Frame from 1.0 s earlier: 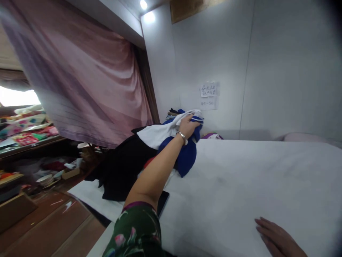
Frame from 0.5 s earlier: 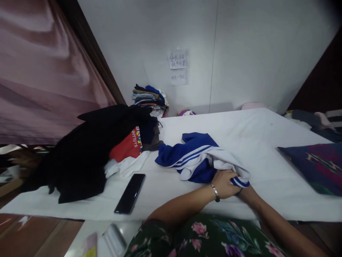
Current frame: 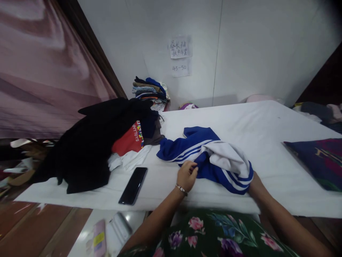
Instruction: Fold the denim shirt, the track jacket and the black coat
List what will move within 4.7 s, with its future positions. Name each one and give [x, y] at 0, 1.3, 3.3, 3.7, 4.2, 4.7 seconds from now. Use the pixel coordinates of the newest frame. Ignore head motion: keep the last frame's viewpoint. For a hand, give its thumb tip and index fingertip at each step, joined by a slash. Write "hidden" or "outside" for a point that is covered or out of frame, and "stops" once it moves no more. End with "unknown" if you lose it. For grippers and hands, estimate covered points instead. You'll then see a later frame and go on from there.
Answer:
blue and white track jacket: [211, 158] [208, 152] [220, 150] [216, 157] stops
left hand: [197, 169]/[199, 166] [162, 122]/[160, 120] [175, 99]/[175, 97] [189, 152]/[187, 148] [185, 168]/[184, 157] [174, 163]/[172, 157]
right hand: [236, 170]/[234, 164] [248, 146]/[248, 139] [255, 97]/[258, 96] [247, 154]/[242, 153] [263, 157]/[261, 159] [267, 153]/[259, 148]

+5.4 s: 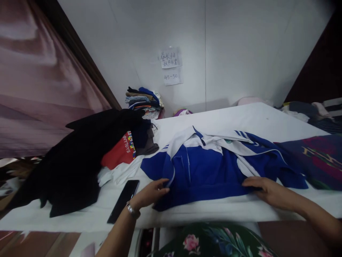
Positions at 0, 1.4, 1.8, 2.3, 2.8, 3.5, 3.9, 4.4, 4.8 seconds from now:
blue and white track jacket: [211, 170] [209, 169] [206, 167] [206, 165] [209, 162] [211, 160] [209, 160] [207, 164] [206, 163]
left hand: [164, 185]/[167, 178] [177, 136]/[176, 138] [177, 129]/[175, 132] [175, 148]/[175, 146] [206, 172]/[207, 172] [219, 182]/[214, 165] [219, 187]/[219, 179] [189, 175]/[188, 167] [175, 187]/[173, 176]
right hand: [254, 190]/[241, 187] [220, 132]/[222, 130] [213, 125]/[214, 128] [219, 150]/[215, 145] [237, 152]/[236, 151] [248, 167]/[250, 161] [251, 178]/[248, 170] [228, 182]/[222, 169] [220, 179]/[215, 172]

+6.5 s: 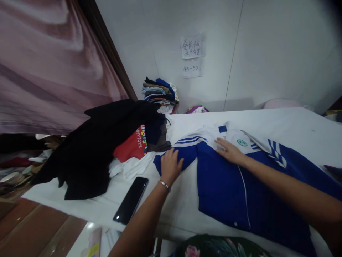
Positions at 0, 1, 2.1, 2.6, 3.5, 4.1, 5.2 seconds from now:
blue and white track jacket: [239, 175] [238, 176] [239, 174] [240, 172] [234, 164] [233, 164] hidden
left hand: [183, 159]/[180, 152] [176, 140]/[174, 137] unknown
right hand: [217, 150]/[214, 141] [212, 192]/[207, 176] [309, 143]/[308, 145] [243, 127]/[239, 127] [222, 120]/[221, 119] [216, 125]/[215, 123] unknown

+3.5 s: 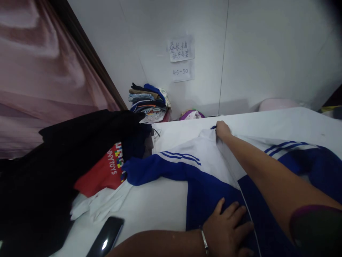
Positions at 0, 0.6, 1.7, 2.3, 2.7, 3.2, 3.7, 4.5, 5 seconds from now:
blue and white track jacket: [238, 189] [237, 187] hidden [240, 188] [243, 197] [237, 193] [232, 189] [233, 191] [230, 188]
left hand: outside/[255, 223] outside/[257, 223] outside/[258, 222] outside/[257, 224] [251, 228]/[251, 212] [224, 140]/[219, 139] [219, 140]/[216, 138] [208, 141]/[208, 142] [214, 135]/[211, 136]
right hand: [218, 128]/[217, 126] [212, 133]/[210, 131] unknown

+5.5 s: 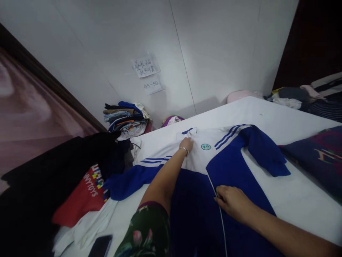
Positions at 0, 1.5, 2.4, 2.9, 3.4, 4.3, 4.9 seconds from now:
blue and white track jacket: [209, 177] [211, 194] [212, 183] [209, 178] [211, 178] [208, 176] [210, 191]
left hand: [194, 141]/[193, 141] [177, 232]/[168, 205] [172, 188]/[168, 181] [142, 175]/[147, 179] [139, 173]/[141, 179] [191, 219]/[194, 213] [226, 170]/[226, 166]
right hand: [217, 198]/[221, 202] [274, 229]/[262, 204] [206, 245]/[197, 218] [194, 255]/[188, 222] [198, 246]/[191, 212] [278, 151]/[277, 145] [243, 128]/[241, 116]

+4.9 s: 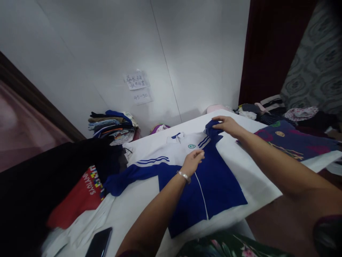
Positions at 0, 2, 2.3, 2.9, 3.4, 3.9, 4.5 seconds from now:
blue and white track jacket: [195, 171] hidden [191, 173] [187, 175] stops
right hand: [212, 127]/[211, 120] [208, 188]/[202, 178] [207, 187]/[201, 179] [211, 181]/[210, 184] [211, 175]/[208, 163] [212, 175]/[208, 167] [191, 159]/[187, 151]

